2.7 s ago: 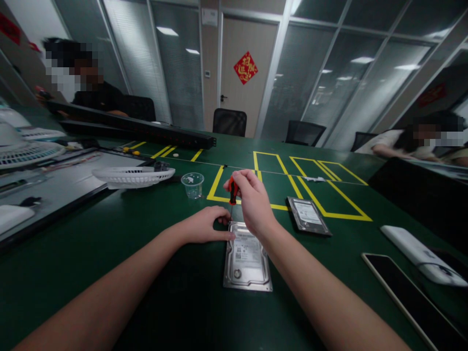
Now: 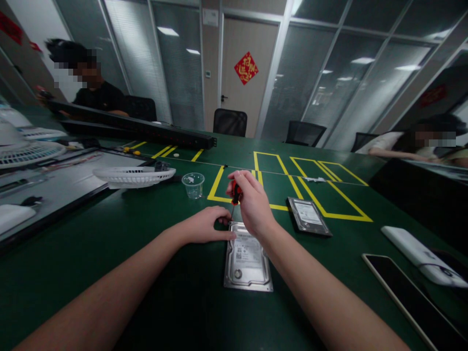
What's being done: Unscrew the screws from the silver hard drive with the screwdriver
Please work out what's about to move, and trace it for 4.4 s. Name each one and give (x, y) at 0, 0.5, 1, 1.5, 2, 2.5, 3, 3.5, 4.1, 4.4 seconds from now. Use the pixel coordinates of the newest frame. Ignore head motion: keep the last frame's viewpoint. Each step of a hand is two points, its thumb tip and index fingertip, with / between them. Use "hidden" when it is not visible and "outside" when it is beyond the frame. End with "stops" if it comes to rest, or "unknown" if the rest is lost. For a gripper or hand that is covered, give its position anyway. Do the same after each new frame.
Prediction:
right hand: (236, 171)/(232, 180) (233, 173)/(231, 183) (233, 174)/(230, 186) (228, 176)/(224, 190) (225, 179)/(221, 189) (232, 176)/(226, 185) (235, 171)/(236, 182) (236, 170)/(229, 183) stops

